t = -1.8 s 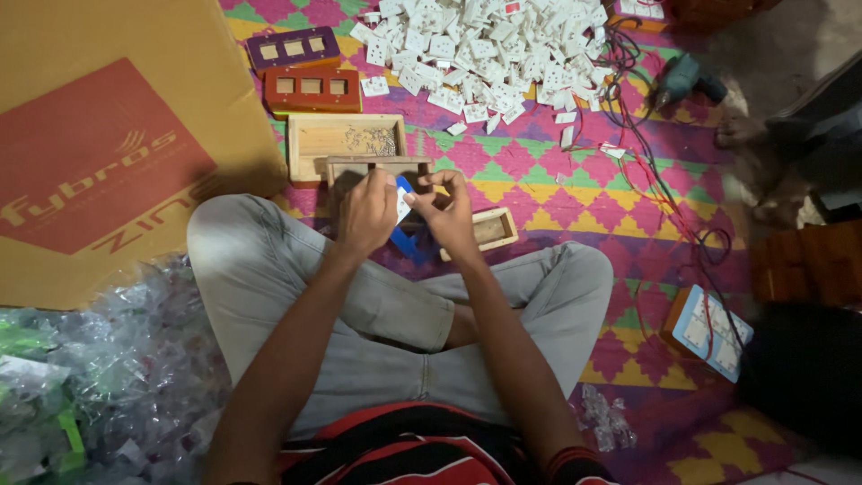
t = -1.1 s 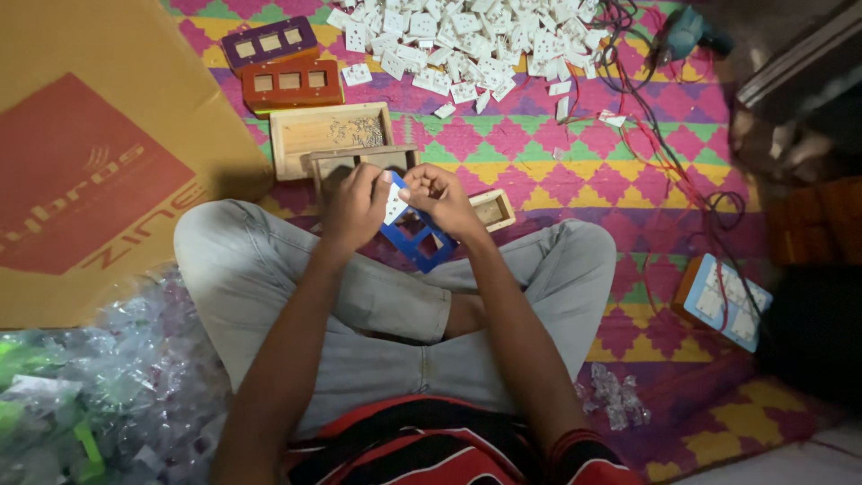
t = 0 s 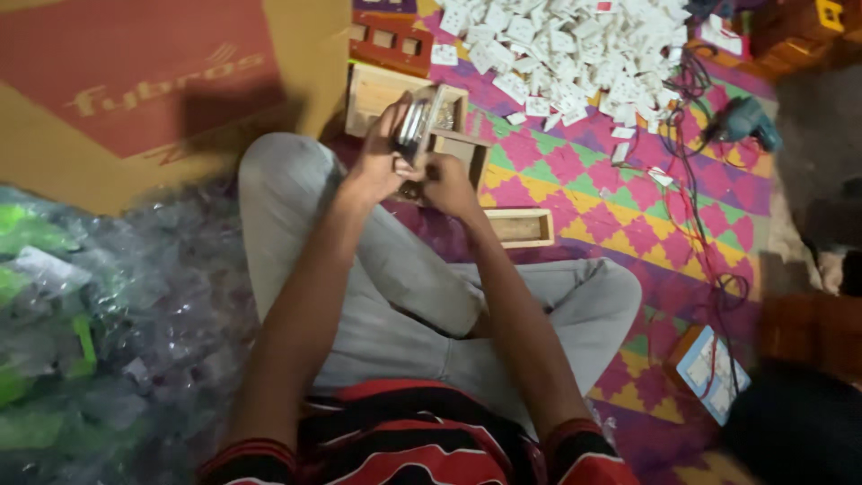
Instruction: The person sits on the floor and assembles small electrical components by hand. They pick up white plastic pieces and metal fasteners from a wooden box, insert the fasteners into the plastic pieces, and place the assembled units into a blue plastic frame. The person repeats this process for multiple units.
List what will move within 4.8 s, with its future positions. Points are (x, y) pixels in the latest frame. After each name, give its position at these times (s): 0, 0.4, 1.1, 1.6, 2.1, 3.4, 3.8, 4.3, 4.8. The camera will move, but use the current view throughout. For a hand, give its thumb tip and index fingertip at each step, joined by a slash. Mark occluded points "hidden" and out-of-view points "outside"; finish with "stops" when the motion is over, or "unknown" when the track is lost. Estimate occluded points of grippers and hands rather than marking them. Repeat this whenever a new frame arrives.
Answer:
blue plastic frame with white socket: (416, 128) (391, 127) (418, 148) (472, 237) (472, 246) (462, 203) (471, 225) (500, 241) (496, 245)
left hand: (396, 105)/(420, 125) (394, 116)/(422, 152) (439, 138)/(445, 180) (478, 179)/(488, 204) (473, 189)/(485, 207) (465, 210)/(474, 218) (470, 190)/(481, 207) (488, 190)/(489, 214) (488, 194)/(490, 213)
right hand: (423, 183)/(415, 172) (407, 156)/(405, 149) (464, 172)/(460, 177) (511, 209)/(521, 207) (497, 207)/(497, 193) (506, 204)/(506, 203) (504, 203)/(496, 204) (507, 218)/(504, 212) (504, 217)/(503, 215)

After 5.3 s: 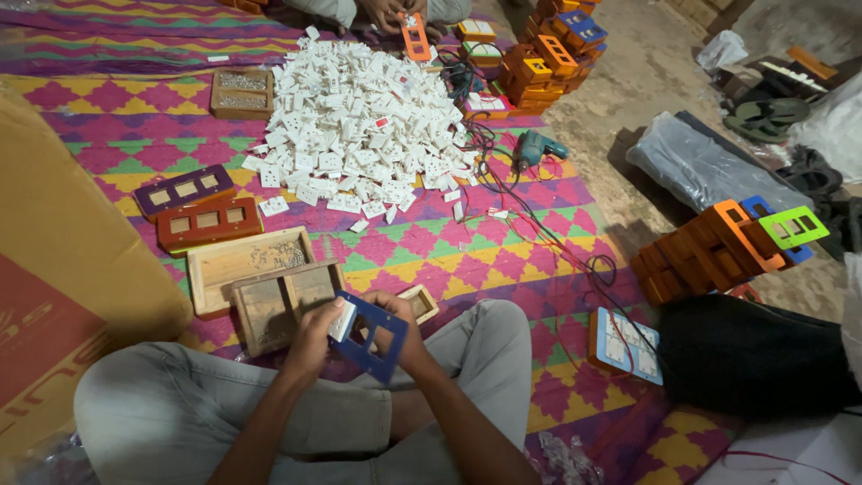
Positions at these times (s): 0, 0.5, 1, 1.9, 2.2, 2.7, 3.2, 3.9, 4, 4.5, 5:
blue plastic frame with white socket: (366, 335) (344, 321) (332, 324) (319, 335) (313, 341) (322, 344) (328, 295) (293, 247) (293, 249) (320, 256) (353, 280)
left hand: (337, 302)/(354, 315) (345, 323)/(344, 303) (340, 266)/(354, 266) (308, 311)/(336, 324) (320, 318)/(341, 338) (319, 315)/(333, 341) (283, 287)/(305, 302) (254, 273)/(267, 271) (253, 271)/(267, 273) (286, 275)/(288, 275) (319, 302)/(324, 293)
right hand: (364, 313)/(356, 307) (364, 316)/(358, 301) (352, 316)/(349, 314) (364, 341)/(358, 311) (357, 331)/(350, 319) (355, 324)/(349, 311) (359, 318)/(351, 305) (300, 315)/(299, 305) (306, 317)/(305, 308) (344, 305)/(348, 306) (344, 313)/(344, 311)

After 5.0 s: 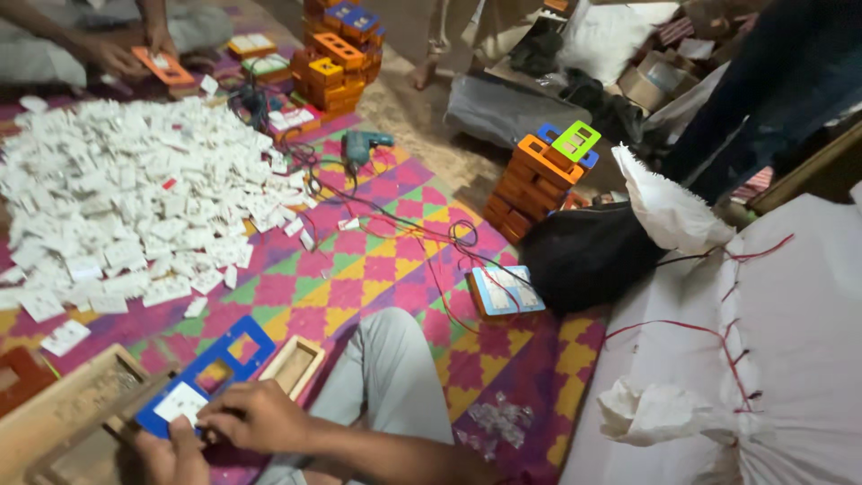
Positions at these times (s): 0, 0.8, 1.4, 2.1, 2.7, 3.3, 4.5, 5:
blue plastic frame with white socket: (209, 377) (202, 387) (217, 410) (247, 412) (247, 411) (245, 417) (222, 432) (219, 435)
left hand: (180, 421)/(184, 407) (164, 431)/(162, 422) (186, 428)/(180, 430) (204, 427)/(211, 422) (214, 428)/(222, 420) (220, 428)/(225, 421) (183, 432)/(152, 422) (181, 428)/(174, 430)
right hand: (207, 423)/(207, 420) (201, 439)/(204, 431) (212, 444)/(234, 362) (219, 429)/(242, 412) (221, 428)/(240, 412) (224, 423)/(231, 415) (207, 412)/(210, 420) (201, 421)/(214, 426)

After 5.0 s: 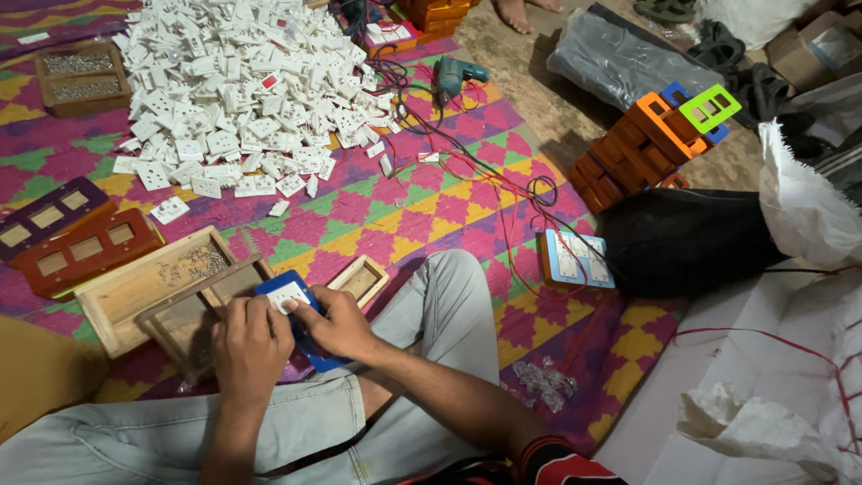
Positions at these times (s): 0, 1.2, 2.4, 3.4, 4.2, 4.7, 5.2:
blue plastic frame with white socket: (302, 321) (231, 305) (184, 352) (283, 353) (290, 352) (295, 364) (299, 351)
left hand: (272, 306)/(266, 306) (192, 302)/(207, 301) (121, 344)/(191, 303) (258, 321)/(298, 318) (275, 328)/(303, 327) (292, 324)/(319, 323) (282, 317)/(308, 312)
right hand: (288, 304)/(297, 312) (302, 275)/(291, 298) (243, 326)/(236, 315) (294, 319)/(288, 312) (306, 314)/(301, 309) (308, 328)/(304, 317) (303, 317)/(303, 311)

